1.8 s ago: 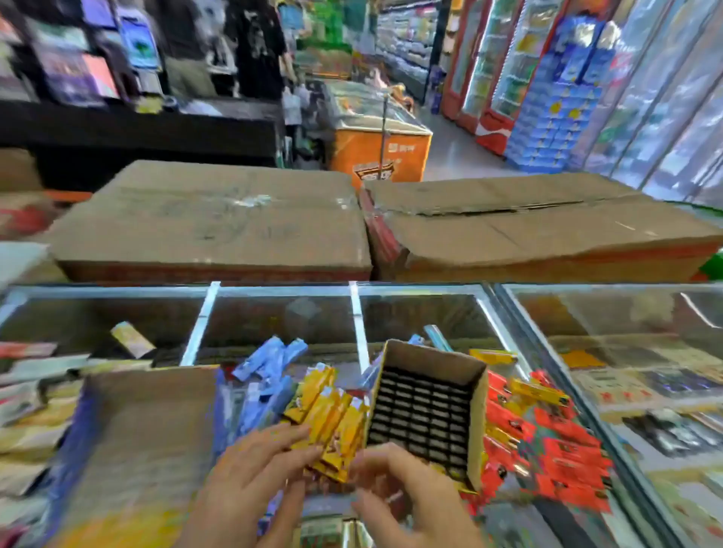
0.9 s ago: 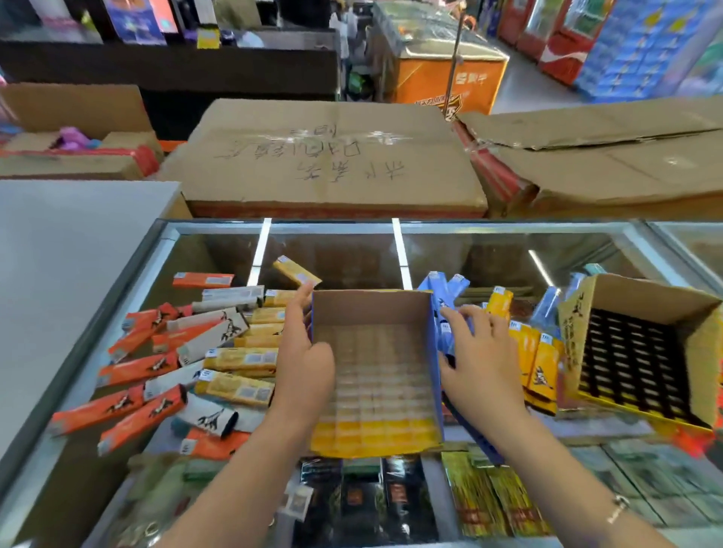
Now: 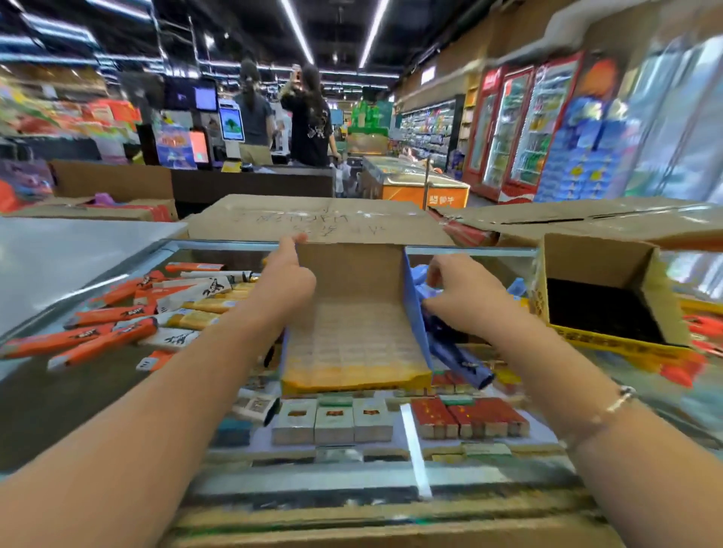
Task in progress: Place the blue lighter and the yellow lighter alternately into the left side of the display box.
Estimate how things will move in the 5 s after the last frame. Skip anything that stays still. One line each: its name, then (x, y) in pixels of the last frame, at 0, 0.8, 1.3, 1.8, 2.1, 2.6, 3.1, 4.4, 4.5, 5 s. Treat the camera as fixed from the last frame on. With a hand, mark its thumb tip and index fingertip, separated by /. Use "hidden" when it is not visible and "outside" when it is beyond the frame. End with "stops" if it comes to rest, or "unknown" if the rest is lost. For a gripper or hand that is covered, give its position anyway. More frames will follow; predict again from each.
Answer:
blue and yellow display box: (352, 319) (352, 323) (360, 340) (360, 340) (360, 340) (362, 335) (363, 337) (363, 346) stops
blue lighter: hidden hidden (370, 254) (338, 272) (312, 283) (310, 285) (308, 289) (307, 301) stops
yellow lighter: hidden hidden (403, 287) (405, 284) hidden hidden hidden (383, 291) (389, 294) (343, 260)
blue lighter: hidden hidden (412, 230) (426, 244) (403, 243) (406, 242) (405, 243) (380, 323) stops
left hand: (297, 280)/(304, 232) (295, 272)/(324, 241) (372, 230)/(376, 223) (360, 260)/(366, 231) (339, 257)/(343, 249) (324, 251)/(326, 246) (318, 252)/(325, 250) (372, 267)/(383, 249) (376, 265)/(379, 254) (330, 211)/(333, 211)
right hand: (428, 294)/(433, 288) (443, 310)/(443, 299) (362, 215)/(376, 221) (380, 230)/(389, 228) (371, 252)/(381, 245) (375, 247)/(387, 240) (374, 248)/(382, 241) (370, 230)/(366, 241) (366, 227)/(362, 242) (350, 288)/(353, 283)

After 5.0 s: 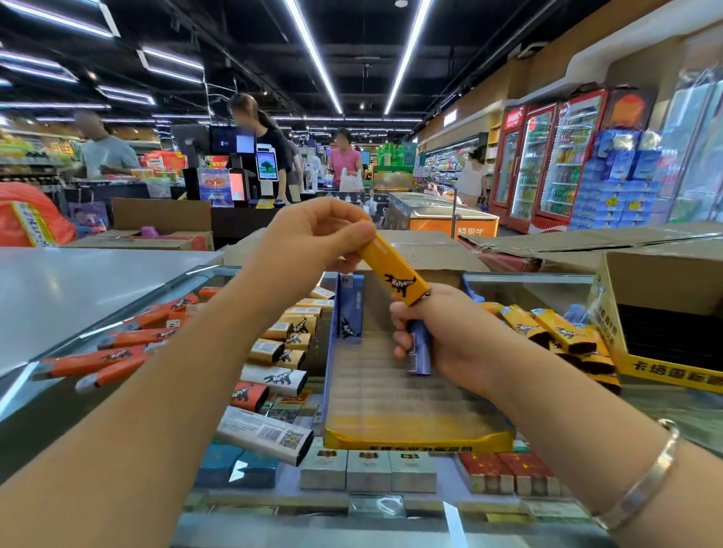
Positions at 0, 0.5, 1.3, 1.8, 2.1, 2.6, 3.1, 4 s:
yellow lighter: (392, 268) (382, 294) (375, 306) (375, 313) stops
blue lighter: (419, 345) (488, 235) (484, 254) (419, 282) (368, 269) (344, 310) (344, 310) (358, 326)
left hand: (371, 225)/(373, 225) (385, 268)/(394, 246) (372, 281)/(389, 263) (416, 260)/(421, 243) (380, 244)/(392, 229) (364, 282)/(374, 274) (359, 286)/(372, 250) (363, 296)/(372, 256)
right hand: (390, 310)/(394, 304) (458, 242)/(455, 236) (465, 266)/(461, 229) (397, 313)/(401, 250) (402, 279)/(405, 258) (438, 286)/(430, 265) (477, 264)/(471, 263) (509, 316)/(503, 303)

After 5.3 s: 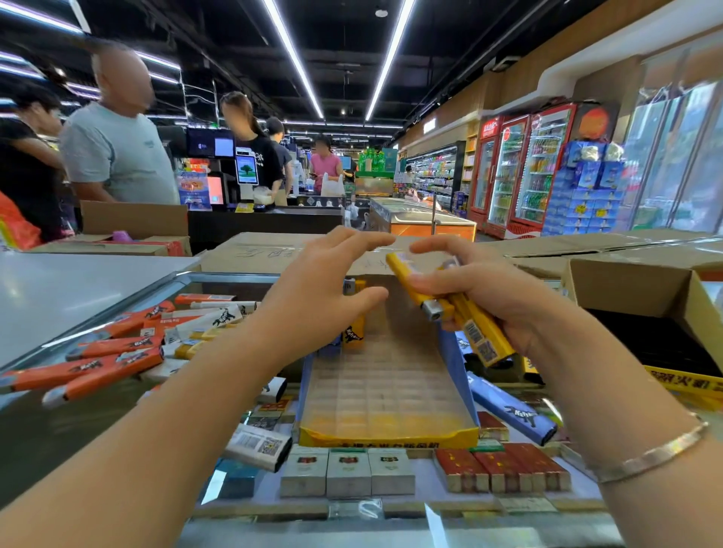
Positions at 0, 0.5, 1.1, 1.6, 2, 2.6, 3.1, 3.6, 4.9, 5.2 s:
yellow lighter: (413, 285) (383, 269) (356, 308) (354, 315) (354, 321) (354, 327) (355, 333) hidden hidden hidden
yellow lighter: (480, 328) (459, 312) (454, 313) (453, 315) (449, 315) (422, 302) (384, 284) (356, 316) (352, 335) (352, 335)
yellow lighter: (448, 310) (451, 336) hidden hidden hidden (430, 326) (434, 291) (443, 281) (395, 304) (371, 290)
left hand: (387, 285)/(398, 230) (392, 288)/(393, 274) (375, 303)/(384, 280) (363, 282)/(368, 271) (365, 290)/(372, 281) (430, 320)/(426, 281) (406, 275)/(405, 270) (376, 298)/(377, 283) (411, 292)/(416, 239) (385, 283)/(380, 245)
right hand: (402, 284)/(402, 251) (405, 258)/(408, 266) (408, 258)/(412, 260) (409, 258)/(415, 260) (408, 249)/(419, 262) (404, 231)/(415, 244) (416, 265)/(427, 239) (440, 285)/(450, 238) (386, 268)/(392, 256) (410, 246)/(418, 244)

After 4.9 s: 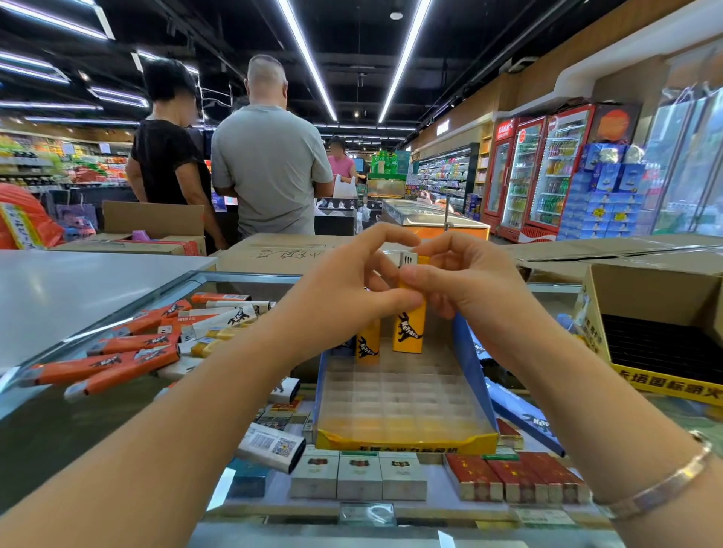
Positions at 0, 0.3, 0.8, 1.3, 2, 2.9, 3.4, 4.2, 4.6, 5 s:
blue and yellow display box: (403, 368) (403, 368) (403, 368) (403, 368) (403, 368) (395, 357) (396, 356) (437, 368) stops
yellow lighter: (410, 307) (385, 292) (368, 320) (370, 331) (399, 335) stops
blue lighter: hidden hidden hidden hidden hidden hidden hidden (476, 280) (416, 319) (379, 284)
blue lighter: hidden hidden hidden hidden hidden hidden hidden (512, 327) (462, 344) (471, 341)
blue lighter: hidden hidden hidden hidden hidden hidden hidden (511, 264) (448, 289) (472, 274)
left hand: (427, 295)/(433, 241) (400, 286)/(395, 247) (385, 308)/(389, 283) (383, 326)/(383, 298) (341, 345)/(364, 272) (346, 329)/(361, 265) (350, 330)/(367, 266) (389, 316)/(404, 258) (426, 311)/(434, 242) (390, 267)/(387, 237)
right hand: (402, 270)/(408, 258) (426, 248)/(434, 246) (430, 282)/(431, 271) (433, 282)/(433, 273) (493, 395)/(486, 365) (436, 339)/(461, 317) (460, 356)/(466, 340) (459, 244)/(476, 230) (397, 270)/(421, 262) (431, 237)/(447, 249)

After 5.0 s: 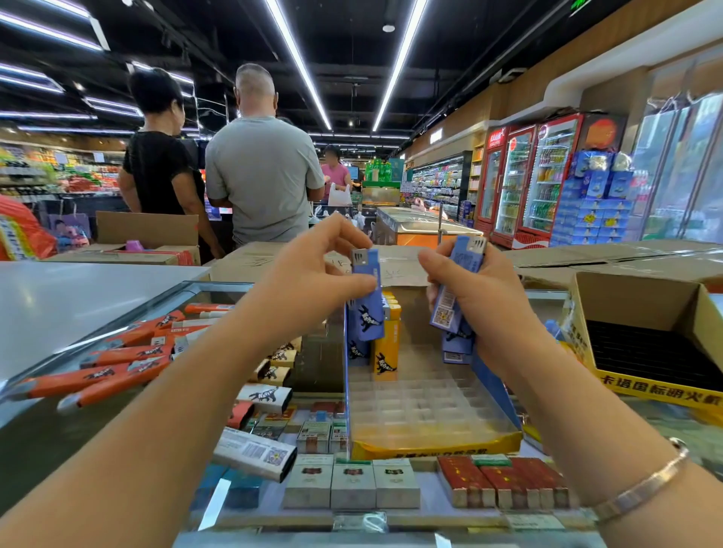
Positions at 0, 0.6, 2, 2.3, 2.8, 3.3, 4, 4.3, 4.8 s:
blue lighter: (367, 295) (359, 329) (357, 349) (357, 349) (357, 349) hidden hidden hidden hidden
blue lighter: (458, 349) (460, 354) (404, 307) (390, 297) (360, 307) (359, 333) (358, 342) (359, 341) (362, 376)
blue lighter: (459, 333) (463, 336) (432, 315) (438, 314) (443, 316) (444, 317) (444, 318) (444, 313) (425, 312)
blue lighter: (458, 284) (460, 290) (463, 294) (468, 291) (470, 293) (469, 295) (469, 295) (473, 295) (466, 294)
left hand: (378, 278)/(375, 249) (368, 311)/(369, 297) (411, 302)/(404, 259) (397, 280)/(399, 278) (373, 286)/(362, 280) (379, 319)/(369, 294) (367, 308)/(379, 298) (369, 303)/(382, 289) (443, 316)/(411, 285)
right hand: (418, 248)/(433, 260) (425, 255)/(441, 266) (419, 280)/(421, 253) (427, 278)/(438, 256) (431, 281)/(443, 260) (430, 283)/(440, 259) stops

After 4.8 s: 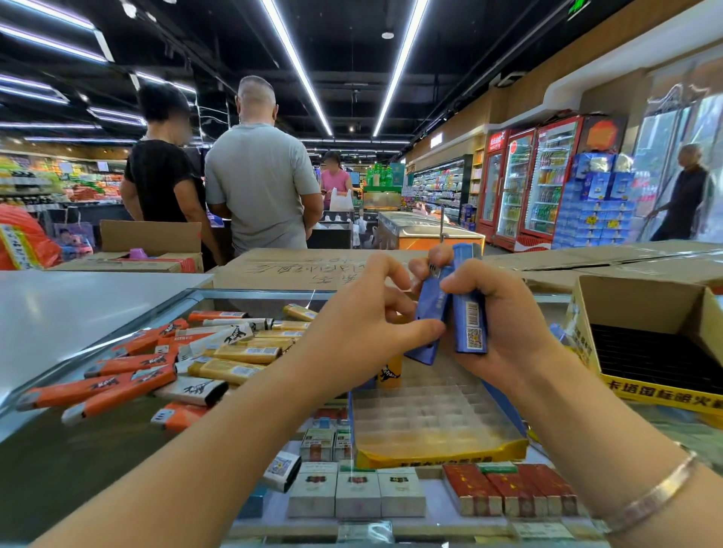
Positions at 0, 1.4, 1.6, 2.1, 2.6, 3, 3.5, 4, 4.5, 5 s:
blue and yellow display box: (432, 384) (432, 384) (432, 384) (432, 384) (432, 384) (423, 379) stops
blue lighter: (428, 319) (364, 356) (363, 355) (359, 359) (359, 359) (359, 359) hidden hidden hidden hidden
blue lighter: (469, 301) (479, 298) (473, 300) (434, 306) (406, 331) (371, 300) (359, 352) (358, 362) stops
left hand: (447, 322)/(414, 291) (376, 343)/(371, 322) (371, 334)/(371, 322) (408, 290)/(398, 269) (415, 300)/(412, 284) (371, 266)/(374, 251) (378, 325)/(379, 311) (380, 339)/(382, 315) (394, 358)/(410, 289) (396, 359)/(410, 293)
right hand: (435, 293)/(440, 268) (444, 277)/(454, 262) (436, 269)/(445, 259) (422, 327)/(410, 283) (376, 346)/(379, 288) (436, 267)/(441, 268) (463, 322)/(433, 294) (458, 319)/(433, 295) (522, 326)/(526, 326) (490, 356)/(532, 326)

